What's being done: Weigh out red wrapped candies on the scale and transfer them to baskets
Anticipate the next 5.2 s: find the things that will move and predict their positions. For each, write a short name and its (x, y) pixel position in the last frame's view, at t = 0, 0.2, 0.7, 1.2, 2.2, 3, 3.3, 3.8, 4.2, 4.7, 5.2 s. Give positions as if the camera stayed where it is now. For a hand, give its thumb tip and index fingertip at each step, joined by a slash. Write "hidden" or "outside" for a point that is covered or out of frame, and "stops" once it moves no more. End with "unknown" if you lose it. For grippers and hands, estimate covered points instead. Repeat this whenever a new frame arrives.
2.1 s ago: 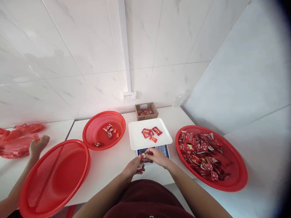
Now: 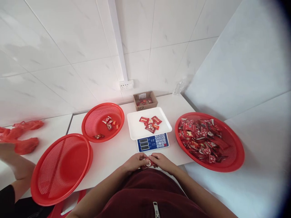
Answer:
red plastic mesh basket: (103, 122) (103, 122) (103, 122) (103, 122) (103, 122) (103, 122) (103, 122) (103, 122) (99, 141) (93, 168) (77, 172)
red plastic mesh basket: (62, 169) (62, 169) (62, 169) (62, 169) (62, 169) (62, 169) (62, 169) (62, 169) (75, 141) (85, 120) (107, 118)
red candy with white picture: (148, 163) (150, 164) (151, 163) (150, 158) (145, 156) (145, 157) (151, 152) (187, 132) hidden hidden hidden
red candy with round white logo: hidden hidden hidden (190, 142) (165, 126) (156, 120) stops
left hand: (151, 160)/(148, 161) (152, 160)/(149, 162) (154, 160)/(151, 161) (153, 157)/(149, 158) (147, 155)/(144, 156) (147, 157)/(144, 157) (152, 155)/(149, 153) (104, 134)/(92, 129) unknown
right hand: (148, 155)/(153, 163) (149, 156)/(154, 163) (152, 157)/(156, 165) (190, 144)/(188, 140) (168, 128)/(167, 132) (168, 141)/(167, 135) (148, 154)/(146, 150) (184, 137)/(190, 128) (176, 142)/(179, 136) stops

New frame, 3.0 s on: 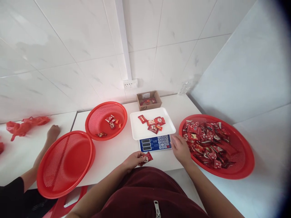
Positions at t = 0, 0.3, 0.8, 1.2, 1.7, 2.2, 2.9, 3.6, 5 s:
red plastic mesh basket: (106, 121) (106, 121) (106, 121) (102, 139) (95, 166) (80, 169) (69, 167) stops
red plastic mesh basket: (66, 163) (66, 163) (66, 163) (78, 138) (87, 118) (110, 116) (107, 118) stops
red candy with white lettering: (142, 119) (142, 119) (142, 119) (142, 119) (142, 119) (142, 119) (142, 119) (142, 121) (112, 114)
dark red wrapped candy: (153, 129) (153, 129) (153, 129) (153, 129) (153, 129) (153, 129) (153, 129) (148, 126) (106, 131)
red candy with white picture: (147, 158) (153, 153) (192, 135) hidden hidden hidden hidden hidden hidden
left hand: (149, 158)/(146, 158) (154, 156)/(151, 154) (107, 133)/(95, 127) unknown
right hand: (171, 142)/(170, 136) (150, 155)/(148, 151) (189, 139)/(195, 130) (180, 144)/(183, 138) (181, 144)/(182, 138) (181, 145)/(182, 139) (181, 144)/(183, 139) (181, 145)/(183, 139) (158, 129)/(156, 125)

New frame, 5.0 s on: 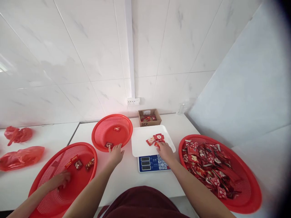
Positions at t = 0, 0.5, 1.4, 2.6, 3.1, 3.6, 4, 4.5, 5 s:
small orange-red candy: (157, 145) (140, 142) (104, 136) (104, 136) (104, 136) (104, 136) hidden hidden hidden
bunch of small red candies: hidden hidden hidden hidden hidden hidden (173, 142) (154, 139) (153, 141)
left hand: (122, 150)/(122, 145) (120, 152)/(121, 147) (120, 153)/(121, 147) (118, 144)/(118, 142) (130, 145)/(127, 139) (144, 162)/(145, 156) (147, 169)/(149, 162) (130, 171)/(132, 165) (134, 169)/(137, 164)
right hand: (159, 147)/(156, 142) (146, 133)/(146, 127) (140, 127)/(141, 119) (183, 150)/(183, 143) (196, 172)/(197, 164) unknown

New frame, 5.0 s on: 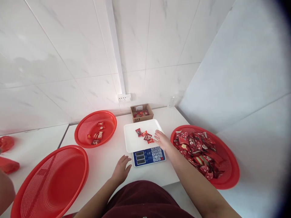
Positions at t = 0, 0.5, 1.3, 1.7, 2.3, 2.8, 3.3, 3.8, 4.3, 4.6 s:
red packet with yellow stripes: hidden hidden hidden hidden (170, 138) (133, 136) stops
left hand: (129, 165)/(131, 160) (130, 164)/(132, 160) (133, 165)/(136, 161) (131, 167)/(134, 163) (132, 167)/(136, 162) (126, 169)/(129, 164) (131, 168)/(133, 163) (123, 170)/(126, 166) stops
right hand: (155, 130)/(155, 131) (200, 157)/(210, 153) (199, 159)/(198, 158) (199, 157)/(196, 157) (170, 135)/(171, 136) (166, 137)/(166, 136) (200, 147)/(200, 144) (175, 139)/(178, 139) (146, 142)/(145, 138) (148, 141)/(147, 139)

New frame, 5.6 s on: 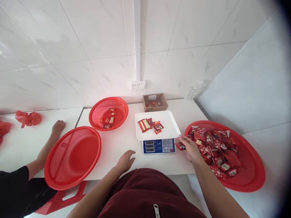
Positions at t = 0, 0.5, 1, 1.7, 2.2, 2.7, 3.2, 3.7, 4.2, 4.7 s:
red plastic mesh basket: (73, 157) (73, 157) (72, 158) (97, 158) (110, 126) stops
red plastic mesh basket: (109, 113) (109, 113) (109, 114) (72, 125) (63, 140) stops
bunch of small red candies: (156, 126) (156, 126) (156, 126) (156, 126) (156, 126) (156, 126) (156, 126) (158, 126) (155, 123) (124, 130)
red packet with yellow stripes: (144, 125) (144, 125) (144, 125) (144, 125) (144, 125) (145, 123) (125, 119) (120, 125) stops
left hand: (133, 158)/(136, 153) (116, 141)/(120, 134) (98, 139)/(106, 129) (88, 131)/(85, 133) (96, 129)/(91, 122) (149, 130)/(148, 120) (129, 120)/(127, 113) (163, 131)/(161, 122) (153, 124)/(156, 123) (127, 132)/(123, 130)
right hand: (179, 138)/(178, 136) (191, 146)/(190, 143) (190, 146)/(189, 144) (190, 146)/(188, 144) (190, 146)/(189, 145) (190, 146)/(189, 145) (190, 146)/(188, 145) (190, 146)/(188, 145) (191, 147)/(188, 145) (194, 151)/(191, 146)

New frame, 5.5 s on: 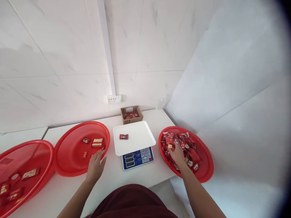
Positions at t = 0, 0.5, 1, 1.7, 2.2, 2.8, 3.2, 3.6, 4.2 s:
plain red packet: hidden hidden hidden (187, 147) (134, 135) stops
red candy with white spots: hidden hidden hidden hidden (147, 146) (133, 147) stops
red candy with cream label: hidden hidden hidden hidden (147, 145) (143, 147) (141, 144) (136, 144) (136, 144)
left hand: (105, 157)/(105, 151) (123, 157)/(124, 154) (121, 160)/(122, 157) (122, 161)/(125, 159) (117, 166)/(121, 163) (117, 166)/(120, 163) (120, 167)/(124, 164) (120, 168)/(123, 166) (124, 167)/(127, 165)

